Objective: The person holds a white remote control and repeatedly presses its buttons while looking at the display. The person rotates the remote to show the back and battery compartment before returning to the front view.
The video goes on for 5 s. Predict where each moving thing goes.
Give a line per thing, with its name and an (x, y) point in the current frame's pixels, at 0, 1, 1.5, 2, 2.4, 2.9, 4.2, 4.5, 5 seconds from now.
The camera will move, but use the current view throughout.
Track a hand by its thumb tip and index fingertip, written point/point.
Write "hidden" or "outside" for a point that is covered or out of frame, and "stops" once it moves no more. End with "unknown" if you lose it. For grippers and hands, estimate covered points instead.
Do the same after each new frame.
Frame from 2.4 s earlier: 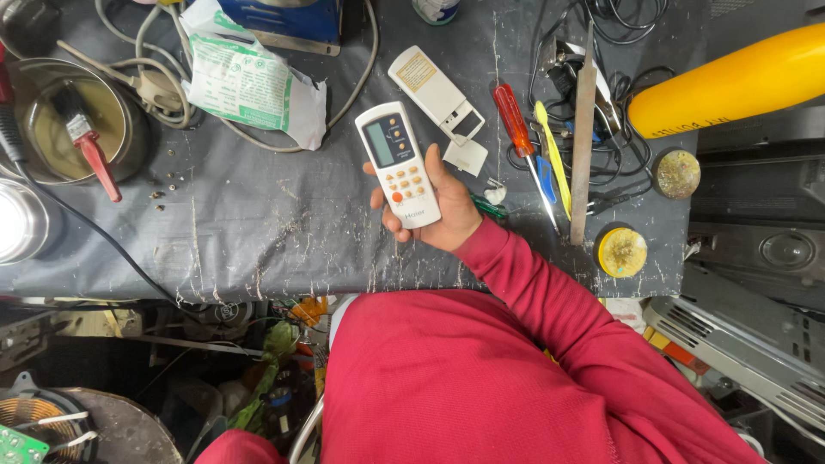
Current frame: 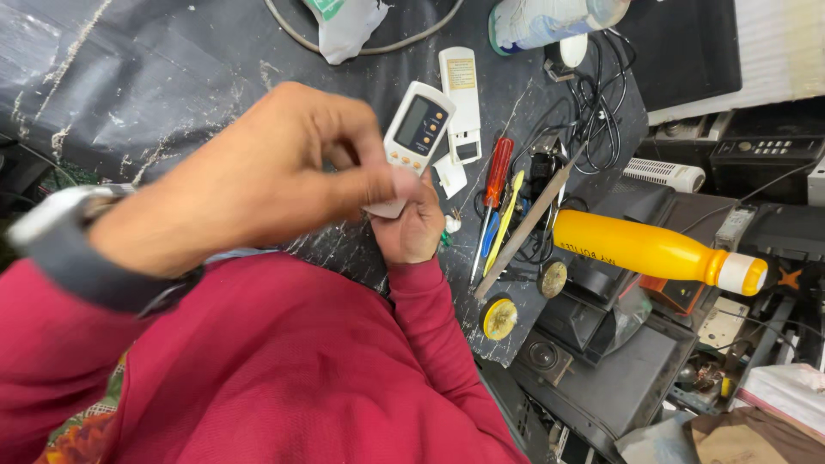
white remote control with orange buttons and display: (410, 148) (386, 122) (382, 118) (385, 117) (382, 119) (383, 117) (387, 116) stops
left hand: (401, 196)/(374, 204) (367, 173)/(363, 146) (364, 171)/(355, 151) (365, 175)/(356, 149) (366, 179)/(353, 147) (365, 176)/(353, 140) (367, 177)/(370, 115) stops
right hand: (415, 180)/(407, 144) (380, 179)/(386, 152) (378, 172)/(382, 156) (365, 155)/(373, 133) (373, 158)/(373, 130) (369, 151)/(386, 122) (390, 168)/(390, 127) stops

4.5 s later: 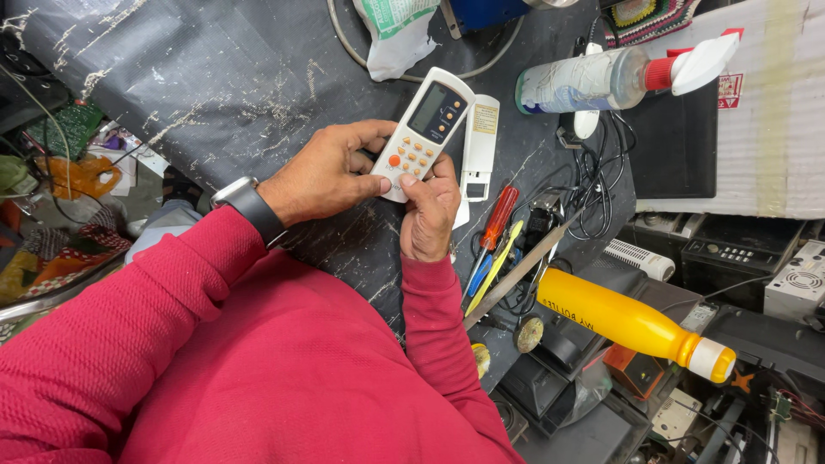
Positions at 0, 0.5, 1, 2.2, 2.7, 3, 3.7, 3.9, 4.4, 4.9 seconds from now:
white remote control with orange buttons and display: (420, 134) (421, 132) (424, 134) (424, 139) (447, 107) (461, 102) (459, 110) (460, 113) (464, 124) (464, 124)
left hand: (389, 185)/(404, 132) (388, 183)/(401, 127) (391, 185)/(406, 128) (389, 182)/(409, 130) (410, 153)/(435, 99) (429, 169)/(458, 88) (429, 167)/(453, 107) (430, 167)/(452, 112) (426, 171)/(448, 124) (428, 180)/(452, 130)
right hand: (409, 177)/(418, 148) (406, 180)/(417, 147) (402, 167)/(416, 140) (473, 149)/(428, 124) (437, 155)/(440, 112) (436, 154)/(453, 107) (420, 157)/(451, 112) (421, 154)/(450, 114) (432, 144)/(455, 120) (432, 148)/(455, 122)

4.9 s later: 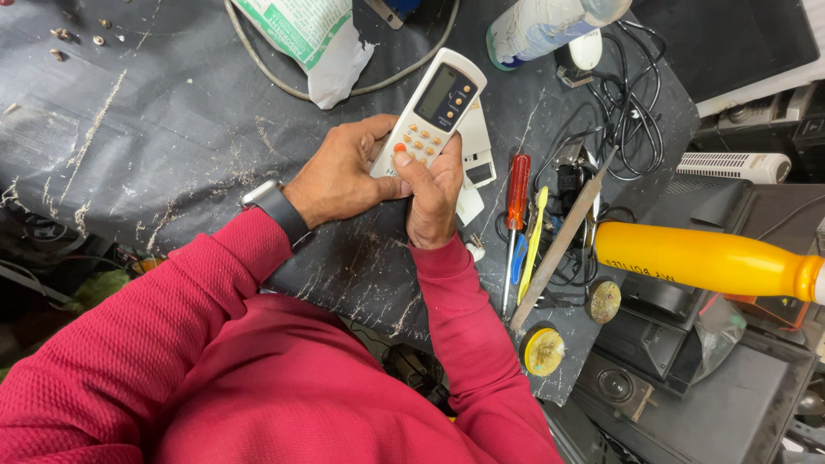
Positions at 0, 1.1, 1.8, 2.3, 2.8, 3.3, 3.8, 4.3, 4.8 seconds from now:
left hand: (412, 190)/(420, 130) (412, 190)/(415, 135) (416, 190)/(419, 131) (416, 191)/(416, 129) (416, 194)/(416, 131) (407, 165)/(421, 132) (389, 140)/(420, 133) (389, 143)/(418, 135) (397, 148)/(423, 138)
right hand: (404, 157)/(422, 120) (404, 154)/(421, 125) (404, 164)/(420, 116) (403, 154)/(421, 120) (403, 156)/(421, 121) (438, 150)/(430, 108) (440, 154)/(428, 111) (425, 151)/(425, 116) (427, 154)/(426, 119)

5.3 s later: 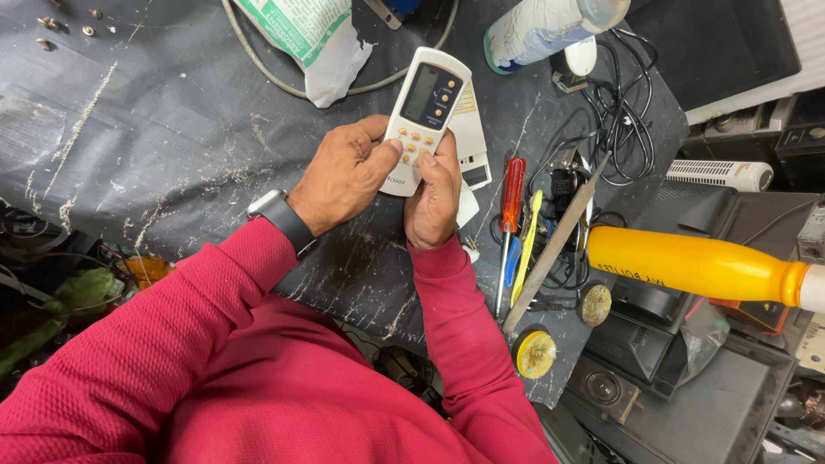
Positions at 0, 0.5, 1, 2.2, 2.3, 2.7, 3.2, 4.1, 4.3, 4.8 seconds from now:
white remote control with orange buttons and display: (421, 122) (426, 144) (433, 159) stops
left hand: (395, 145)/(408, 135) (401, 161)/(422, 156) (404, 174)/(423, 164) (398, 169)/(416, 167) (397, 169)/(416, 166) (397, 169)/(413, 168) (397, 168)/(415, 165) (395, 170)/(409, 169) stops
right hand: (430, 159)/(422, 116) (487, 142)/(455, 123) (472, 147)/(463, 118) (465, 147)/(455, 123) (466, 146)/(456, 122) (465, 149)/(458, 120) (463, 149)/(457, 117) (460, 150)/(451, 117) (457, 155)/(450, 117) (462, 150)/(454, 118)

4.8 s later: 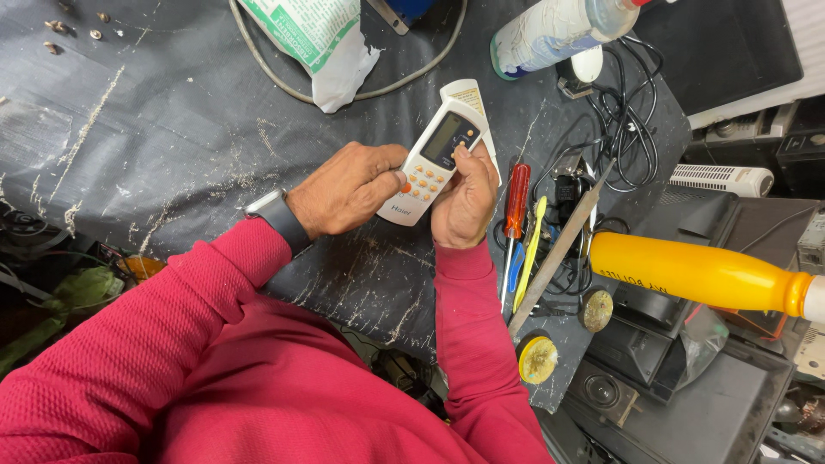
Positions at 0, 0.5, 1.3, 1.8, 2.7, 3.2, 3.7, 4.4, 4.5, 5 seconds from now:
white remote control with orange buttons and display: (432, 162) (432, 162) (427, 148) stops
left hand: (399, 177)/(410, 174) (400, 175)/(411, 170) (405, 165)/(410, 168) (403, 162)/(398, 163) (406, 154)/(400, 165) (403, 176)/(409, 157) (406, 183)/(415, 158) (411, 203)/(412, 156) stops
right hand: (465, 155)/(457, 123) (463, 151)/(456, 119) (438, 158)/(441, 123) (430, 156)/(433, 121) (429, 159)/(431, 124) (434, 153)/(433, 123) (433, 153)/(432, 123) (438, 151)/(441, 123) stops

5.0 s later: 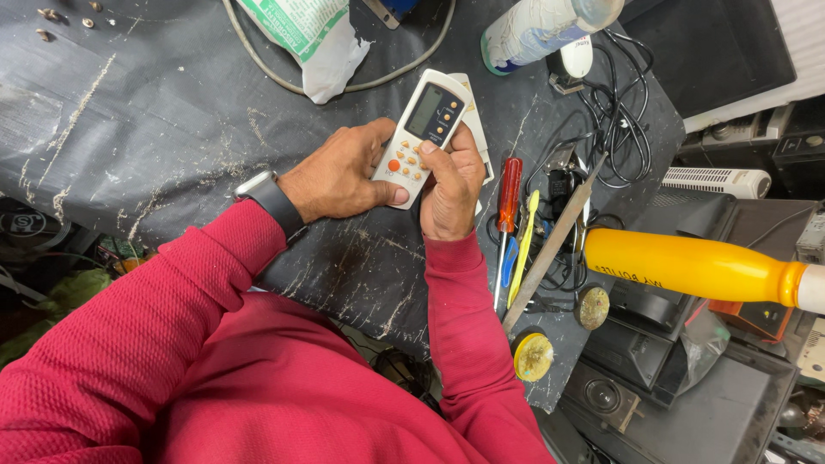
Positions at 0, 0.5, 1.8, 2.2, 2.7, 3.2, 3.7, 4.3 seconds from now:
white remote control with orange buttons and display: (420, 139) (424, 143) (430, 156) (430, 163) (431, 163) (431, 163) (430, 153) (423, 134)
left hand: (405, 197)/(401, 156) (406, 202)/(407, 154) (404, 213)/(418, 163) (402, 218)/(419, 167) (404, 218)/(420, 172) (403, 218)/(417, 172) (407, 213)/(418, 167) (411, 199)/(423, 152)
right hand: (430, 146)/(432, 120) (450, 144)/(441, 117) (462, 150)/(457, 121) (476, 148)/(465, 119) (475, 145)/(462, 121) (472, 144)/(457, 117) (447, 156)/(447, 111) (403, 171)/(420, 114)

